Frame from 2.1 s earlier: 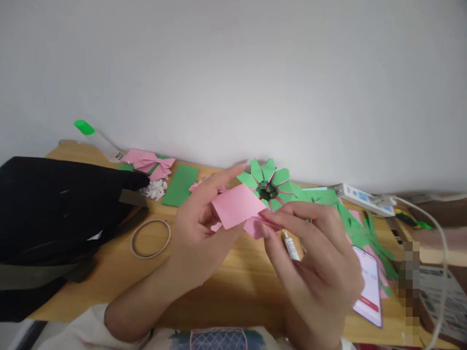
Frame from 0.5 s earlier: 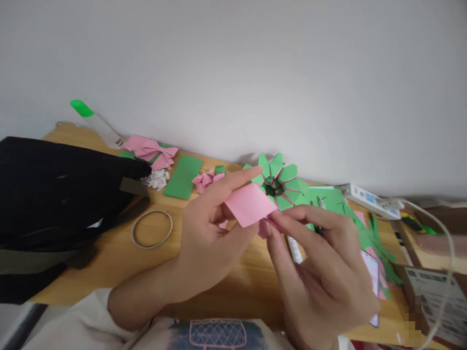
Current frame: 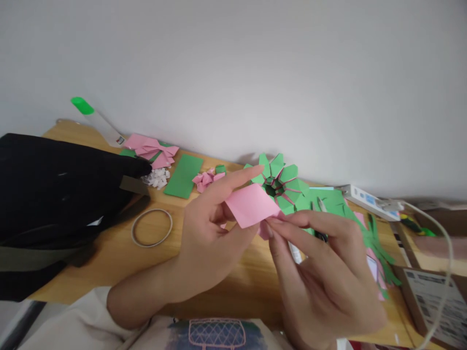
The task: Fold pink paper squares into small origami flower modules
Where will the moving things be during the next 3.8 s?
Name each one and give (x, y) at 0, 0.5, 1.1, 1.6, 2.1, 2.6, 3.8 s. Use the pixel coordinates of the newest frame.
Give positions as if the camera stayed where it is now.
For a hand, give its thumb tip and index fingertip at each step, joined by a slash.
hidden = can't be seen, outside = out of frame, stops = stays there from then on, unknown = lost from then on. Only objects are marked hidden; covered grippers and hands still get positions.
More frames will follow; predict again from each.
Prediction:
left hand: (266, 215)/(273, 174) (266, 216)/(274, 173) (266, 216)/(273, 170) (265, 215)/(268, 166) (268, 217)/(267, 167) (267, 216)/(268, 169) (269, 217)/(266, 165)

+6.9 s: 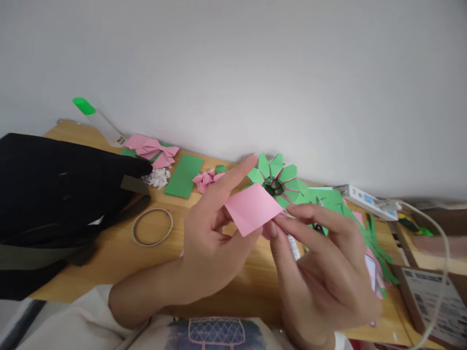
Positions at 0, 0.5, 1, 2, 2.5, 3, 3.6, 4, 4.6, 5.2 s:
pink folded origami paper: (254, 209) (254, 207) (255, 205) (257, 208) (260, 212) (254, 218) (149, 239) (154, 213) (264, 214) (264, 206)
left hand: (263, 215)/(256, 160) (266, 210)/(255, 160) (265, 202)/(257, 158) (270, 206)/(266, 163) (268, 208)/(268, 163) (251, 212)/(256, 174) (142, 239)/(151, 215) (145, 218)/(147, 188) (247, 194)/(257, 183) (262, 187)/(259, 201)
right hand: (278, 229)/(278, 219) (274, 221)/(272, 220) (274, 225)/(277, 210) (274, 226)/(274, 224) (278, 240)/(272, 249) (283, 241)/(283, 244) (143, 170)/(147, 162) (186, 184)/(173, 191) (296, 216)/(302, 215) (279, 201)/(277, 193)

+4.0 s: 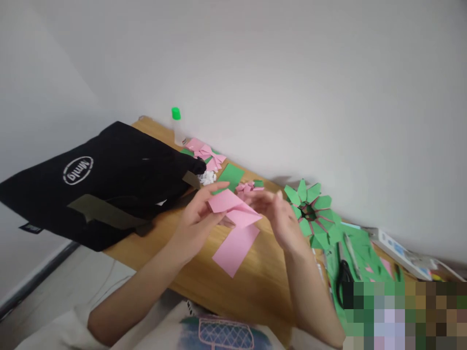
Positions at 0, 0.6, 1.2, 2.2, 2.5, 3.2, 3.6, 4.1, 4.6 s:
pink folded origami paper: (235, 208) (344, 230) (331, 224) (329, 220) (330, 228) (329, 219) (331, 222) (337, 238) (333, 238)
left hand: (232, 210)/(230, 187) (339, 211)/(341, 205) (333, 209)/(326, 220) (327, 225)/(327, 210) (329, 233)/(330, 226) (333, 216)/(334, 218) (330, 219)/(335, 230) (329, 222)/(353, 230) (335, 235)/(331, 237)
right hand: (264, 192)/(241, 194) (366, 238)/(377, 238) (343, 224)/(344, 217) (328, 223)/(329, 226) (335, 223)/(340, 245) (337, 223)/(335, 231) (339, 226)/(342, 224) (342, 229)/(353, 226) (346, 227)/(345, 224)

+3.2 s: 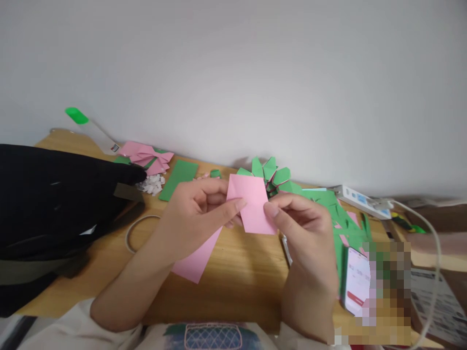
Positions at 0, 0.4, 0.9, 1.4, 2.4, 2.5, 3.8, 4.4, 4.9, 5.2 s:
pink folded origami paper: (253, 203) (253, 206) (256, 226) (258, 225) (252, 210) (253, 208) (256, 209) (262, 219) (260, 220) (259, 213)
left hand: (252, 200)/(252, 202) (250, 204)/(251, 218) (242, 210)/(266, 213) (260, 221)/(259, 224) (264, 220)/(256, 220) (261, 218)/(251, 222) (252, 200)/(246, 172) (257, 210)/(252, 188) (251, 219)/(254, 204) (249, 216)/(253, 221)
right hand: (265, 204)/(265, 214) (266, 208)/(266, 206) (274, 209)/(272, 206) (271, 208)/(267, 205) (262, 194)/(264, 205) (259, 197)/(261, 205) (270, 212)/(264, 209) (259, 229)/(260, 216) (261, 236)/(257, 228) (258, 235)/(260, 222)

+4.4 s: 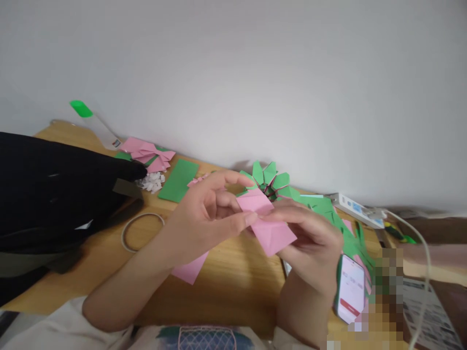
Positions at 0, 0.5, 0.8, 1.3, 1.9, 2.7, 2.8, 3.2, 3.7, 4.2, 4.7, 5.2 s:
pink folded origami paper: (264, 221) (262, 222) (261, 215) (260, 215) (256, 212) (253, 199) (253, 201) (250, 208) (250, 211) (270, 244) (260, 222) (259, 216)
left hand: (260, 212)/(255, 190) (253, 221)/(257, 206) (251, 218)/(255, 223) (251, 219)/(257, 226) (261, 226)/(264, 206) (257, 217)/(256, 183) (258, 218)/(255, 178) (259, 212)/(258, 180) (258, 214)/(255, 227) (271, 247)/(271, 219) (260, 213)/(261, 217) (261, 205)/(250, 216)
right hand: (261, 231)/(263, 217) (262, 238)/(260, 229) (259, 237)/(263, 224) (257, 233)/(267, 220) (258, 223)/(268, 195) (267, 210)/(264, 224) (266, 213)/(265, 227) (262, 217)/(263, 230) (263, 223)/(263, 226) (281, 222)/(273, 231) (277, 223)/(266, 216) (265, 228)/(254, 219)

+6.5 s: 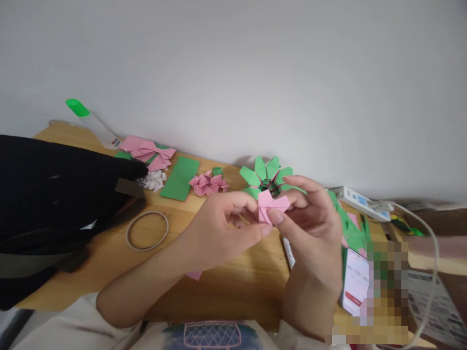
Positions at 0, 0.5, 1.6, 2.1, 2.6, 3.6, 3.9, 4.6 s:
pink folded origami paper: (271, 206) (264, 206) (268, 225) (264, 223) (262, 217) (264, 211) (265, 218) (268, 224)
left hand: (271, 223)/(269, 229) (265, 214)/(255, 229) unknown
right hand: (271, 209)/(286, 179) (268, 213)/(271, 217) (280, 205)/(278, 232) (276, 210)/(274, 229) (271, 212)/(272, 226) (274, 211)/(273, 222) (274, 214)/(272, 223) (279, 220)/(281, 232)

